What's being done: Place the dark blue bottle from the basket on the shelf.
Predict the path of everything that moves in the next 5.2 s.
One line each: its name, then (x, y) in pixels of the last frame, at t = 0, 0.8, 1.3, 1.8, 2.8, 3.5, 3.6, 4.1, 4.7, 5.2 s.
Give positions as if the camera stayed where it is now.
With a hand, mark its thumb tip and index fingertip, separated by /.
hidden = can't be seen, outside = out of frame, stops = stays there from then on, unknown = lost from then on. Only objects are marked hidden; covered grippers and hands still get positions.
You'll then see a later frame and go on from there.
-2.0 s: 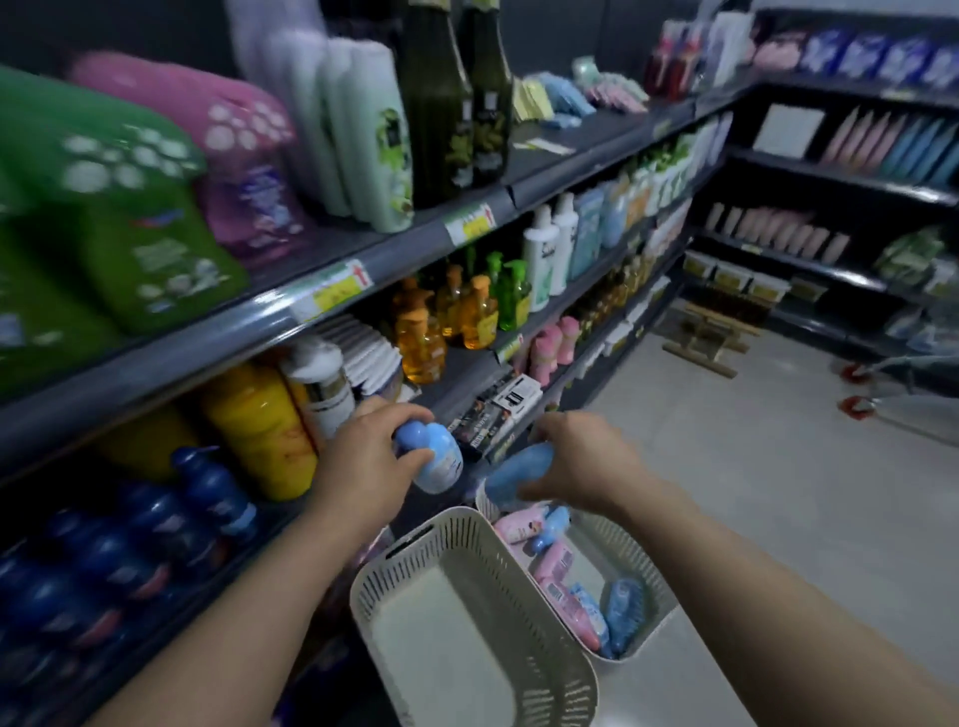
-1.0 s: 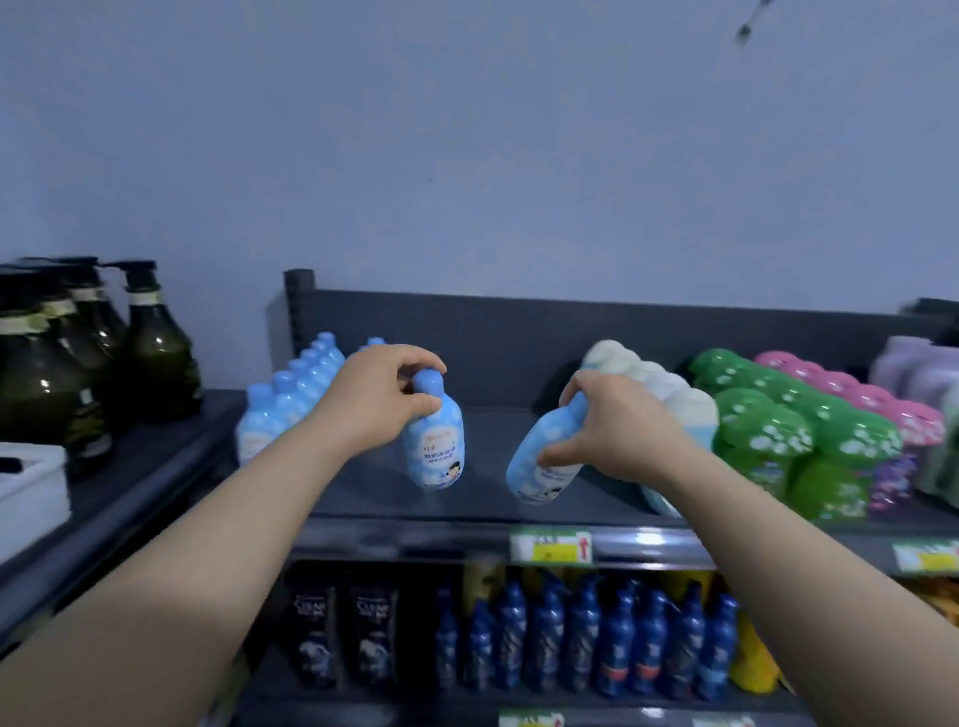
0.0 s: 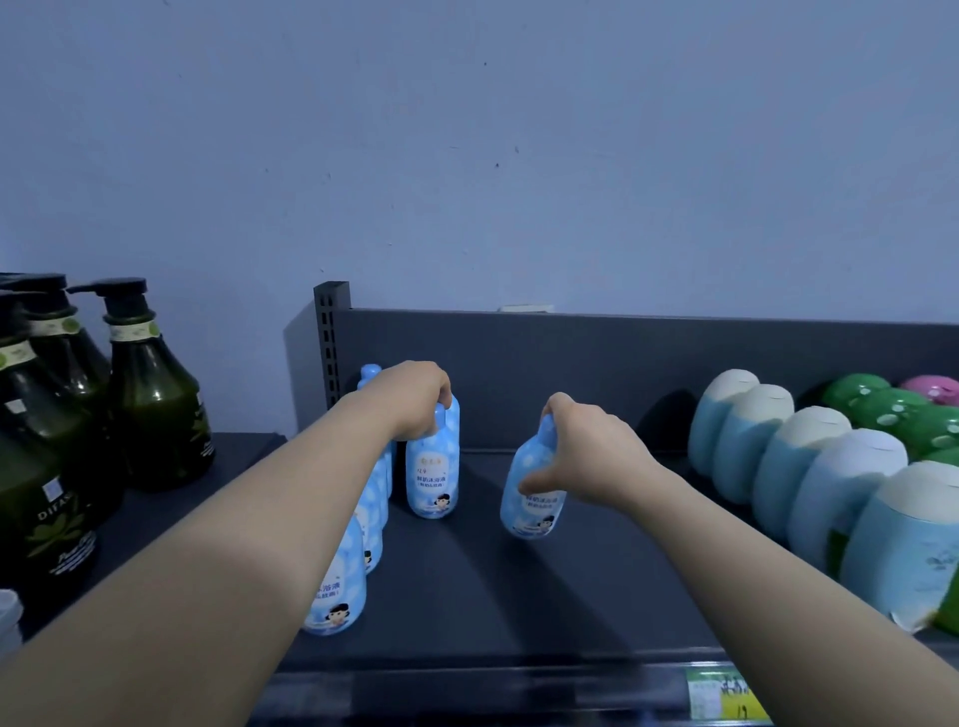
small blue bottle with cartoon label: (432, 469) (415, 432) hidden hidden hidden hidden hidden hidden hidden hidden
small blue bottle with cartoon label: (532, 486) (415, 505) (429, 513) hidden hidden hidden hidden hidden hidden hidden
left hand: (431, 416)/(446, 406) (374, 406)/(388, 394) (468, 415)/(471, 406) outside outside outside outside outside outside outside
right hand: (523, 481)/(549, 428) (414, 487)/(432, 430) (519, 468)/(548, 423) outside outside outside outside outside outside outside

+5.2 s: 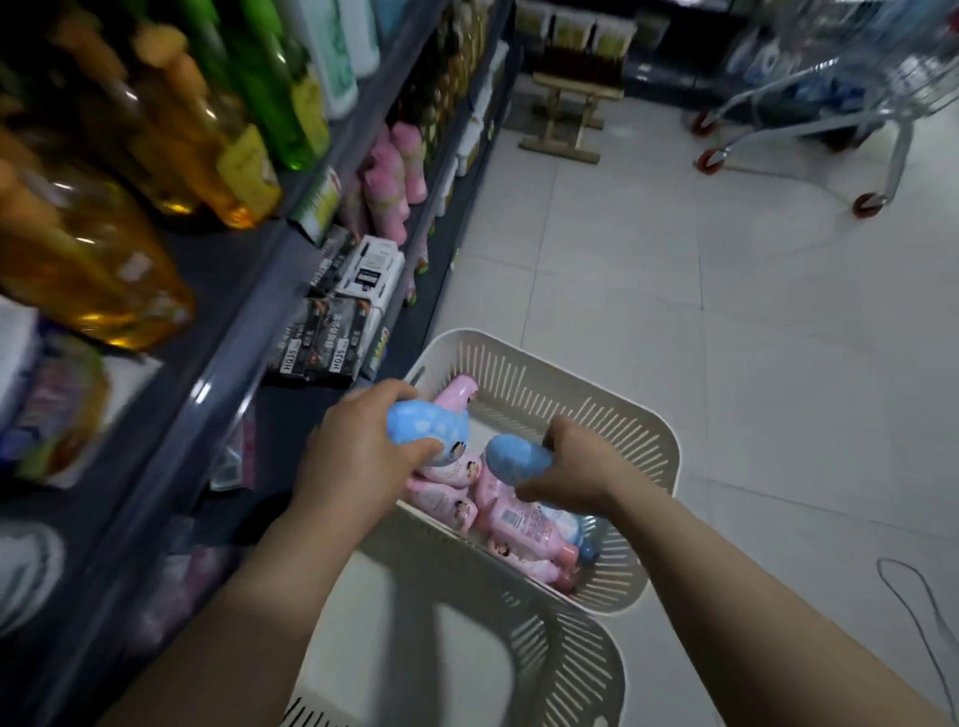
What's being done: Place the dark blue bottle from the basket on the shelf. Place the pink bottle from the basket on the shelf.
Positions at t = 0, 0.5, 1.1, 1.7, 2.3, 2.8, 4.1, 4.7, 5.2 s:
small blue bottle with cartoon label: (427, 427) (301, 654) hidden hidden hidden hidden hidden hidden hidden
small blue bottle with cartoon label: (517, 459) (505, 561) hidden hidden hidden hidden hidden hidden hidden
left hand: (441, 447)/(424, 399) outside/(220, 717) unknown
right hand: (520, 485)/(544, 454) (580, 723)/(572, 619) unknown

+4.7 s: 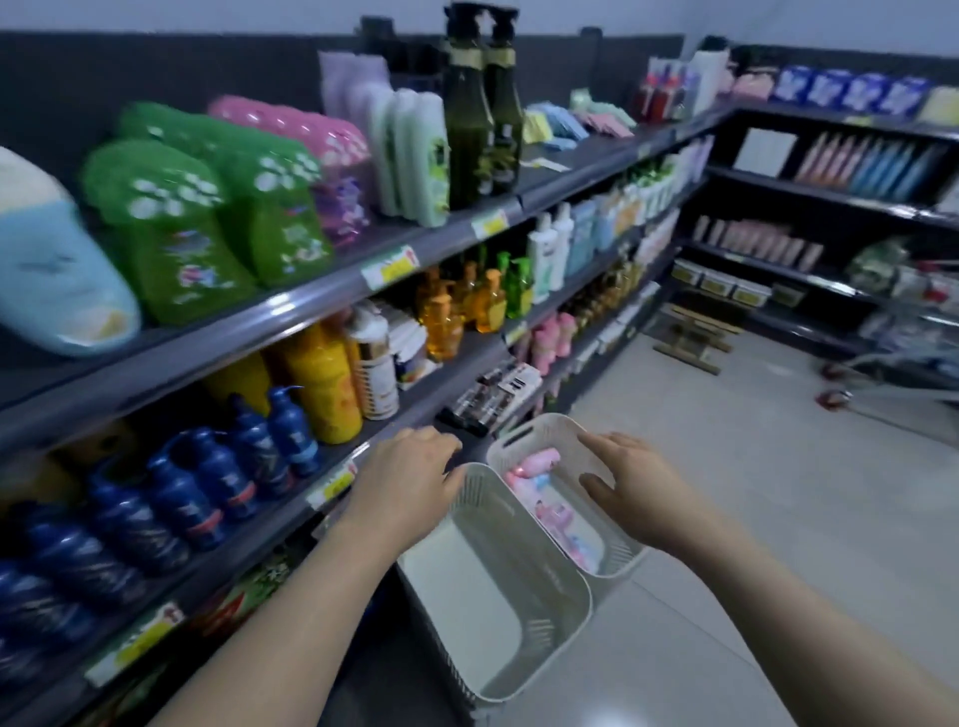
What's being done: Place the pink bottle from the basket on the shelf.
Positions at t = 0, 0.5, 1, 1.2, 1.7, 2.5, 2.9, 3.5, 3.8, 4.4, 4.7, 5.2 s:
small blue bottle with cartoon label: hidden (537, 465) (537, 465) (537, 465) (537, 465) (539, 463) (546, 474) (549, 432) (517, 387) (289, 412) outside hidden
small blue bottle with cartoon label: hidden (583, 559) (583, 559) (583, 559) (583, 559) (580, 530) (587, 505) (586, 467) (567, 417) (405, 413) (211, 441) outside
small pink bottle with cartoon label: (536, 463) (536, 463) (536, 463) (539, 455) (563, 444) (563, 444) (563, 444) (563, 444) (563, 444) (563, 444) hidden hidden
left hand: (470, 454)/(462, 441) (515, 432)/(515, 427) (527, 473)/(530, 463) (524, 487)/(524, 479) (529, 505)/(516, 493) (526, 479)/(520, 474) (539, 492)/(527, 478) (550, 450)/(533, 438) (514, 401)/(500, 388) (300, 423)/(288, 389) (22, 497)/(1, 428) outside
right hand: (584, 471)/(575, 435) (592, 461)/(595, 440) (587, 499)/(590, 488) (586, 505)/(588, 499) (584, 512)/(581, 508) (575, 534)/(589, 536) (587, 509)/(600, 508) (584, 470)/(598, 471) (558, 421)/(576, 425) (403, 428)/(424, 398) (219, 465)/(246, 394) outside

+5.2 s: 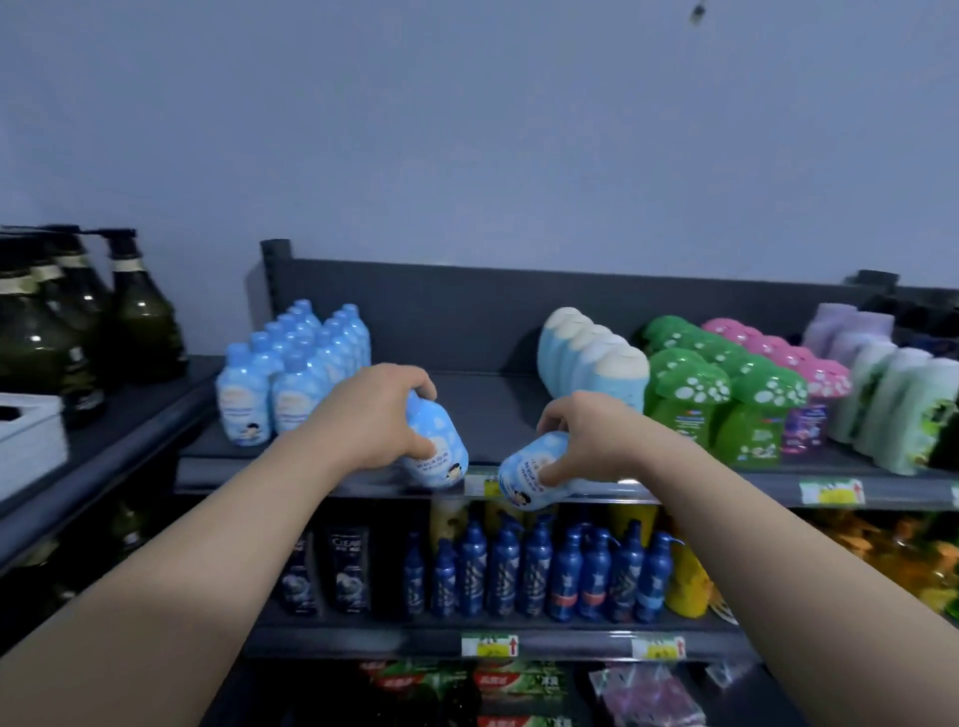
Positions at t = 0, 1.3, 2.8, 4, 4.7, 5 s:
small blue bottle with cartoon label: (435, 445) (341, 379) hidden hidden hidden hidden
small blue bottle with cartoon label: (533, 472) (415, 384) (348, 390) stops
left hand: (435, 449)/(435, 401) (364, 390)/(370, 352) (352, 313)/(358, 320) outside outside outside
right hand: (541, 473)/(542, 440) (422, 388)/(431, 359) (392, 355)/(415, 333) outside outside outside

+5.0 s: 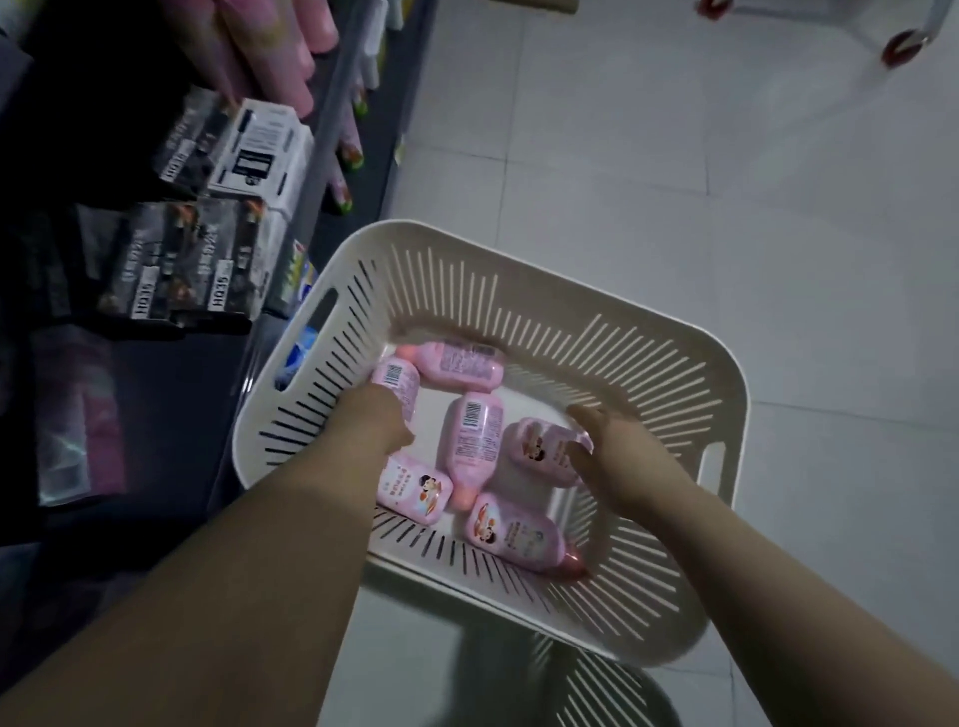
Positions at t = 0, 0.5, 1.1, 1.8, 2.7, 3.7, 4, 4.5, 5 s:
small pink bottle with cartoon label: (394, 385) (425, 390) (385, 374) hidden hidden hidden hidden hidden hidden
small pink bottle with cartoon label: (547, 450) (537, 446) (521, 428) hidden hidden hidden hidden hidden hidden
left hand: (408, 436)/(377, 417) (428, 418)/(403, 396) (378, 416)/(364, 362) unknown
right hand: (573, 440)/(569, 406) (556, 448)/(555, 425) (524, 468)/(548, 432) unknown

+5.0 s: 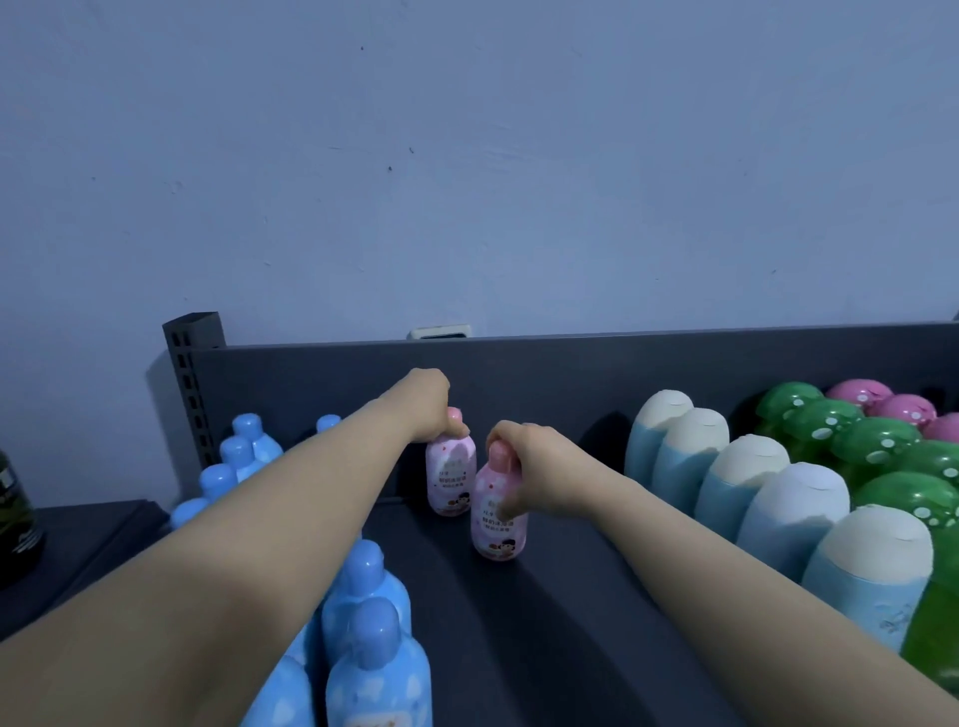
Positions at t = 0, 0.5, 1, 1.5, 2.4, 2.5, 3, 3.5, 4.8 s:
small pink bottle with cartoon label: (499, 510) (465, 495) (473, 495) (473, 495) hidden hidden hidden hidden hidden
left hand: (459, 428)/(434, 419) (412, 429)/(390, 423) (470, 455)/(443, 456) outside/(883, 661) outside outside outside outside outside
right hand: (504, 508)/(495, 459) (472, 491)/(454, 440) (522, 493)/(535, 420) outside outside outside outside outside outside

